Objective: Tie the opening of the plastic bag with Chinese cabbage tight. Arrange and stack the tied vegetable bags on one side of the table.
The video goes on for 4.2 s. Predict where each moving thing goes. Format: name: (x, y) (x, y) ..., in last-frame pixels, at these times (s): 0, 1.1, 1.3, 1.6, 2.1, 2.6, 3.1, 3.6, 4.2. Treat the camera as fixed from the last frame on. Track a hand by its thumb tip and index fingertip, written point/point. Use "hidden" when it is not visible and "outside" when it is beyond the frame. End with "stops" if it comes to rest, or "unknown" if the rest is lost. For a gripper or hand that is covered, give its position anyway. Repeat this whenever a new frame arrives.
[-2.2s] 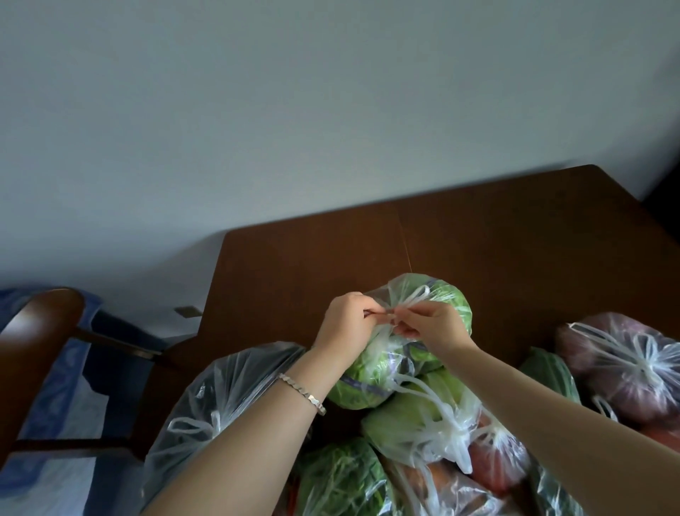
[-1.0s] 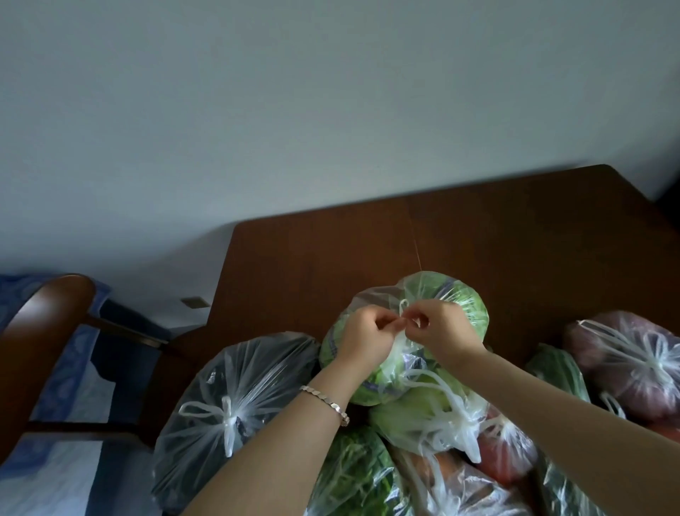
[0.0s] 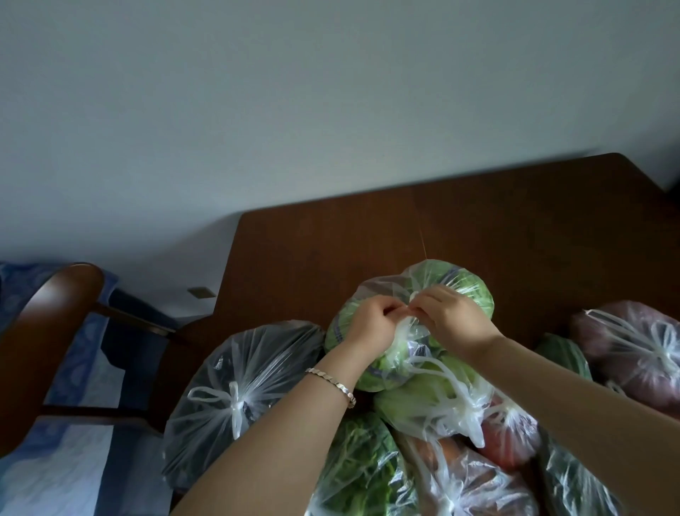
bag of Chinese cabbage: (410, 323) (407, 314) (407, 318) (402, 317) (334, 264) (321, 231) stops
bag of dark vegetables: (240, 399) (240, 411) (237, 406) (216, 391) (231, 265) (239, 246) (247, 263) stops
large bag of leafy greens: (361, 470) (361, 470) (361, 470) (361, 470) (361, 470) (361, 470) (361, 470) (361, 470) outside
left hand: (409, 303)/(407, 309) (240, 409)/(235, 387) (247, 395)/(232, 356) (216, 350)/(223, 342) (223, 234)/(227, 232) (238, 218)/(238, 219) (244, 234)/(242, 230) (279, 377)/(277, 377) (307, 496)/(308, 472)
right hand: (414, 309)/(415, 315) (398, 320)/(394, 305) (391, 301)/(384, 287) (378, 283)/(381, 290) (316, 226)/(319, 229) (295, 202)/(308, 200) (282, 246)/(308, 210) (317, 350)/(318, 353) (472, 430)/(448, 403)

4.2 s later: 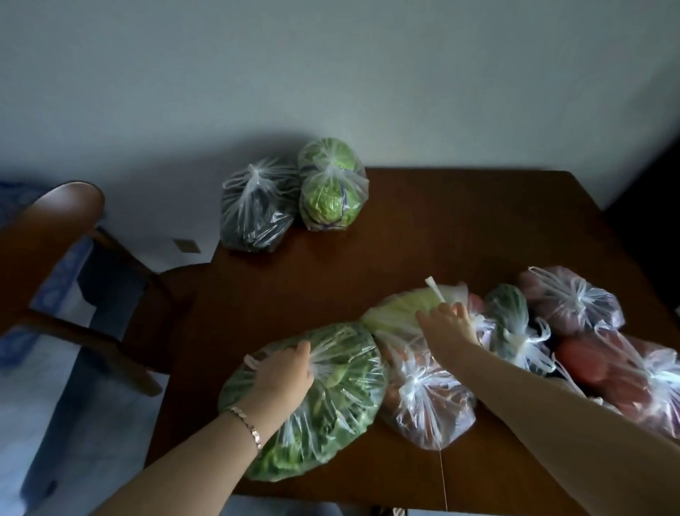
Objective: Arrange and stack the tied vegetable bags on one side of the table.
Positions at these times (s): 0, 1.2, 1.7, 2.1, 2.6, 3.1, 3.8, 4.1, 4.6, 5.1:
large bag of leafy greens: (306, 400) (221, 304) (222, 308) stops
bag of pale green squash: (414, 313) (309, 266) (295, 261) (293, 254) stops
bag of carrots: (423, 392) (423, 392) (423, 392) (423, 392) (417, 394) (415, 387) (315, 332) (315, 332) (310, 327) (310, 327)
small bag of tomatoes: (477, 319) (477, 319) (477, 319) (477, 319) (459, 332) (453, 332) (345, 261) (332, 258) stops
bag of cucumbers: (515, 332) (515, 332) (515, 332) (515, 332) (515, 332) (515, 332) (515, 332) (515, 332) (515, 332) (511, 349)
bag of purple-red onions: (571, 300) (571, 300) (571, 300) (571, 300) (571, 300) (571, 300) (571, 300) (571, 300) (571, 300) (541, 305)
left hand: (305, 361)/(305, 349) (216, 272)/(214, 274) (219, 276)/(214, 277) (244, 267)/(229, 238) (413, 405)/(427, 360) (403, 367)/(404, 364) (313, 303)/(309, 306) (315, 305)/(310, 307) (460, 290)/(453, 291) (518, 347)/(481, 320)
right hand: (436, 329)/(420, 312) (293, 250)/(348, 251) (276, 271)/(307, 256) (295, 270)/(303, 263) (451, 322)/(466, 301) (445, 314)/(451, 317) (350, 238)/(352, 237) (329, 244)/(331, 235) (526, 268)/(521, 270) (573, 311)/(566, 293)

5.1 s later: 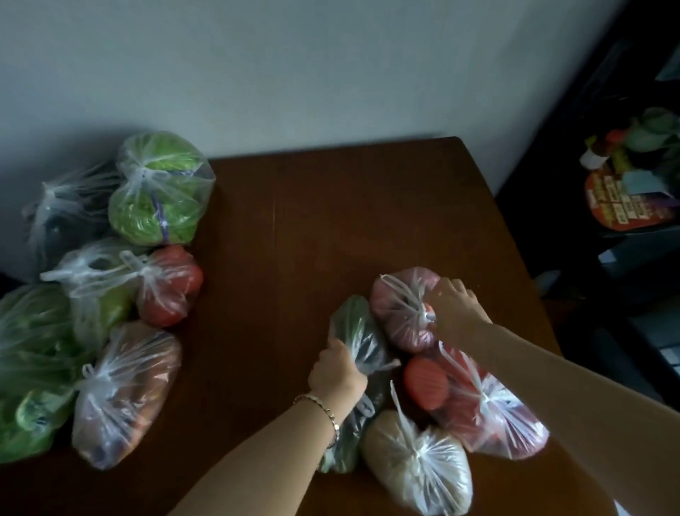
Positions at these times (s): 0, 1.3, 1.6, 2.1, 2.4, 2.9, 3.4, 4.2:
bag of cucumbers: (354, 378) (220, 190) (219, 181) (217, 190) stops
bag of purple-red onions: (409, 307) (266, 181) (271, 180) (262, 175) stops
large bag of tomatoes: (476, 402) (476, 402) (476, 402) (476, 402) (476, 402) (480, 400) (422, 375) (226, 270)
bag of potatoes: (418, 463) (418, 463) (418, 463) (418, 463) (418, 463) (421, 461) (322, 396) (204, 348)
left hand: (362, 374)/(330, 343) (224, 170)/(212, 146) (242, 226)/(236, 188) (250, 235)/(245, 214) (334, 329)/(333, 325) (428, 461)/(423, 426) (321, 383)/(308, 402) (180, 323)/(181, 325)
right hand: (425, 321)/(422, 299) (254, 158)/(251, 158) (258, 210)/(290, 181) (264, 228)/(262, 228) (365, 305)/(357, 305) (466, 411)/(477, 383) (405, 338)/(409, 325) (230, 242)/(242, 241)

